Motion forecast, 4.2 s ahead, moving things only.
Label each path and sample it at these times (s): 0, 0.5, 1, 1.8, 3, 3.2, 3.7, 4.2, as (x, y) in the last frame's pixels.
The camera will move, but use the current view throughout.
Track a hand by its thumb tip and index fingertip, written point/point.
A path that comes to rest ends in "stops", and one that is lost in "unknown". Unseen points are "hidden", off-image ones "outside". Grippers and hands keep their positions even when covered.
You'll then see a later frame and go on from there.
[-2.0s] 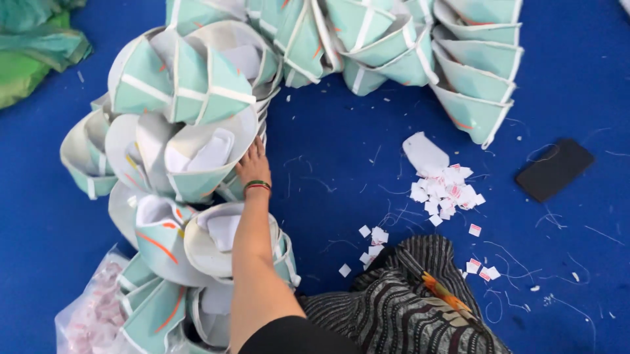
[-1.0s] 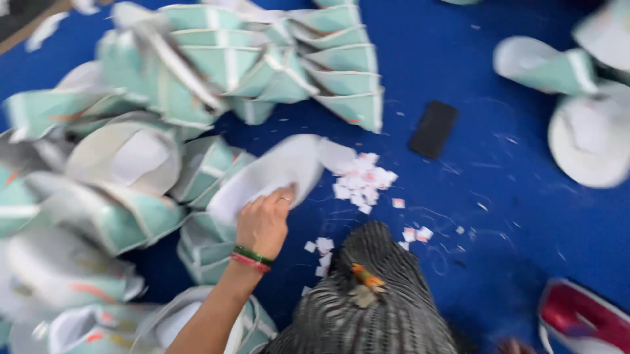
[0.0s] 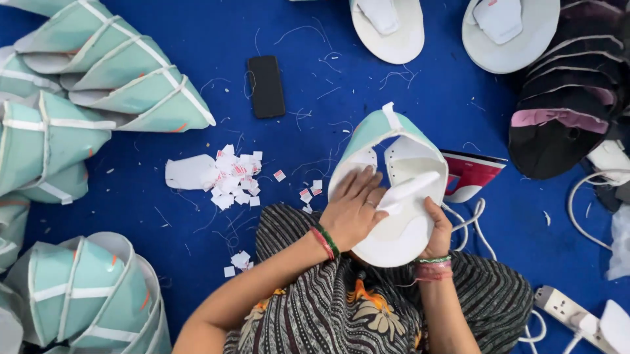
mint and white shoe upper: (391, 187) (393, 202) (375, 203) (367, 208) (374, 225) stops
small red and white label: hidden hidden hidden (238, 259) (402, 185) hidden hidden hidden
left hand: (385, 209)/(380, 189) (395, 175)/(389, 173) (236, 217)/(242, 211) (233, 251)/(236, 246) (405, 185)/(399, 186) (400, 182)/(397, 180) (401, 177)/(401, 176) (378, 213)/(395, 181)
right hand: (432, 202)/(416, 190) (393, 226)/(389, 214) (364, 219)/(363, 194) (366, 224)/(358, 203) (389, 211)/(393, 207) (384, 214)/(407, 195) (379, 218)/(404, 186) (378, 221)/(400, 185)

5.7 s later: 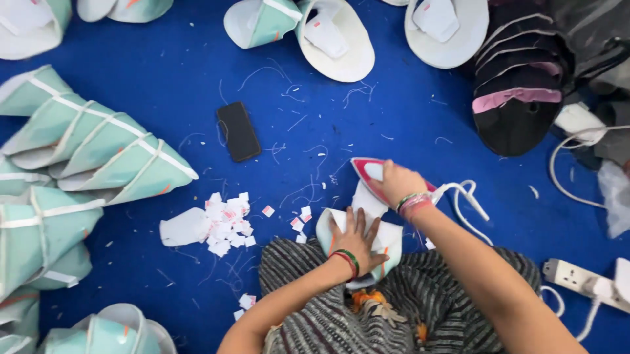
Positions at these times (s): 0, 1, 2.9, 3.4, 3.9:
red and white clothes iron: (392, 179) (384, 171) (450, 184) stops
mint and white shoe upper: hidden hidden (216, 212) (399, 202) (393, 208)
left hand: (386, 259)/(376, 218) (385, 254)/(377, 215) (144, 224)/(165, 205) (351, 207)/(349, 186) (371, 215)/(357, 199)
right hand: (369, 181)/(389, 170) (364, 170)/(382, 155) unknown

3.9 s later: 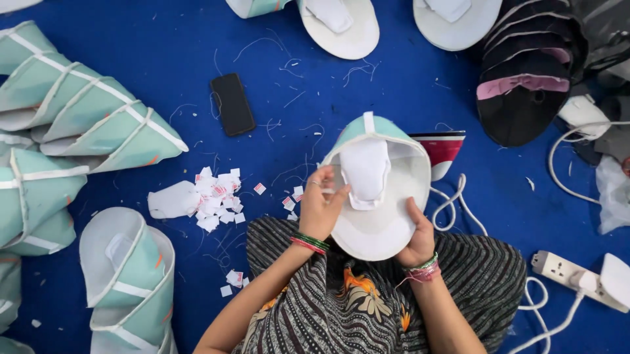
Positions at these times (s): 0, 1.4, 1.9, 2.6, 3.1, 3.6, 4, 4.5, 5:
red and white clothes iron: (441, 153) (441, 153) (441, 153) (441, 153) (441, 153) (441, 153) (441, 153) (436, 163) (408, 169)
mint and white shoe upper: (377, 187) (366, 211) (358, 206) (348, 210) (358, 221) (364, 228) (363, 229) (367, 228) (371, 224)
small red and white label: hidden hidden (224, 277) (224, 272) (356, 182) hidden hidden hidden hidden
left hand: (354, 191)/(341, 175) (327, 183)/(323, 170) (199, 276)/(198, 272) (216, 274)/(219, 269) (352, 178)/(356, 174) (370, 171)/(372, 168) (355, 196)/(366, 176) (354, 199)/(368, 173) (362, 199)/(373, 175)
right hand: (410, 201)/(390, 191) (359, 247)/(352, 219) (354, 220)/(344, 202) (354, 222)/(343, 206) (368, 223)/(375, 194) (366, 235)/(375, 176) (366, 235)/(372, 174) (423, 180)/(442, 178) (379, 171)/(402, 164)

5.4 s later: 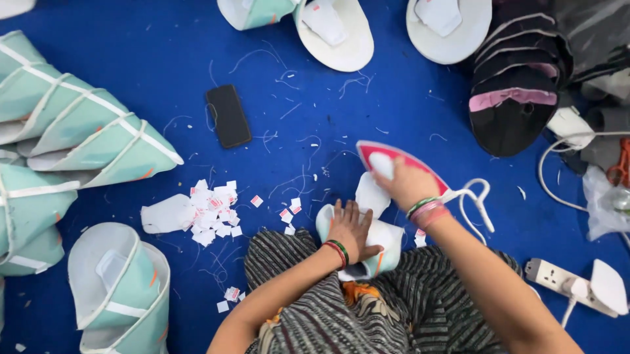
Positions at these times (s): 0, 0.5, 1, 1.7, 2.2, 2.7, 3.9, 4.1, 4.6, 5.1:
red and white clothes iron: (399, 172) (405, 177) (393, 174) (425, 135) (442, 174) stops
mint and white shoe upper: (113, 275) (113, 275) (113, 275) (113, 275) (113, 275) (72, 263) (378, 233) (375, 232) (364, 229) (360, 243)
small red and white label: hidden hidden hidden hidden hidden hidden hidden (288, 227) (291, 229) (301, 215)
left hand: (382, 251)/(368, 209) (383, 246)/(379, 212) (386, 251)/(379, 212) (363, 188)/(360, 176) (324, 169)/(322, 144) (142, 275)/(114, 271) (382, 221)/(370, 218) (375, 204)/(367, 211) (290, 226)/(284, 224) (296, 212)/(294, 210)
right hand: (374, 176)/(400, 167) (375, 182)/(395, 172) (368, 175)/(388, 163) (416, 143)/(435, 142) (429, 188)/(439, 180) (409, 224)/(417, 205) (432, 210)/(432, 196) (392, 245)/(389, 229) (361, 240)/(350, 213) (352, 260)/(355, 228)

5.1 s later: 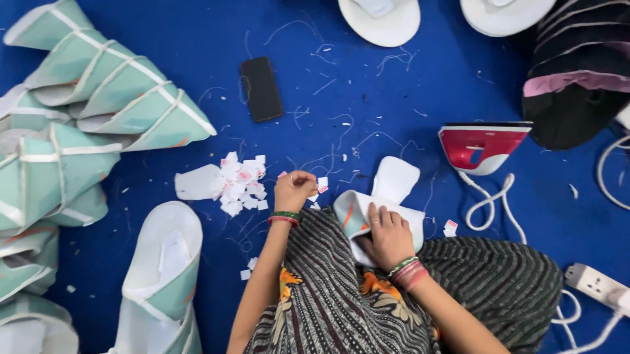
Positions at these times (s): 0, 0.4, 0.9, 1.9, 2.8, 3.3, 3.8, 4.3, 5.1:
red and white clothes iron: (481, 147) (481, 147) (481, 147) (481, 147) (436, 163) (429, 149) (428, 174) (416, 163) (482, 187)
mint and white shoe upper: (379, 218) (379, 217) (379, 220) (379, 222) (380, 217) (379, 220) (377, 221) (376, 219) outside
left hand: (316, 181)/(315, 179) (390, 173)/(396, 174) (403, 170)/(408, 168) (377, 202)/(393, 168) (377, 186)/(397, 167) (400, 245)/(395, 203) (403, 240)/(398, 198) (399, 236)/(396, 197) outside
right hand: (368, 233)/(375, 202) (379, 215)/(402, 186) (375, 218)/(402, 177) (376, 217)/(400, 171) (406, 168)/(433, 154) (397, 152)/(424, 134) (394, 170)/(417, 162) (386, 159)/(408, 152) (469, 191)/(489, 192)

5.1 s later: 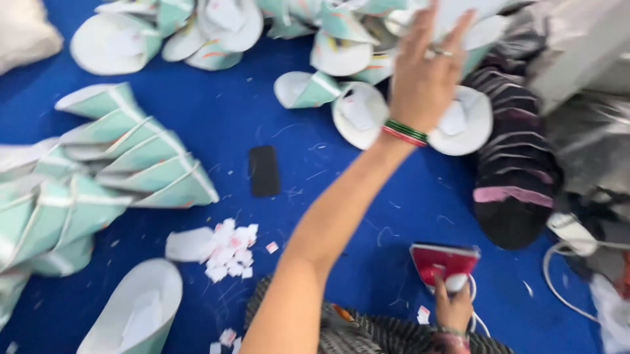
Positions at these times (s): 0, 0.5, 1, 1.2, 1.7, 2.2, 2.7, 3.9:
red and white clothes iron: (444, 265) (445, 238) stops
mint and white shoe upper: (133, 313) (129, 340) (326, 252) (376, 264) (401, 258) (419, 313) (381, 300) (375, 309)
left hand: (450, 75)/(466, 36) (200, 301)/(190, 292) (296, 227)/(292, 220) (332, 218)/(332, 212) (381, 268)/(350, 218) (419, 300)/(411, 292) (327, 265)/(326, 262) (384, 257)/(383, 256)
right hand: (436, 271)/(453, 274) (439, 250)/(453, 234) (382, 279)/(404, 259) (411, 261)/(411, 255) (439, 261)/(417, 248) (473, 282)/(468, 278) (377, 325)/(377, 285) (377, 300)/(394, 274)

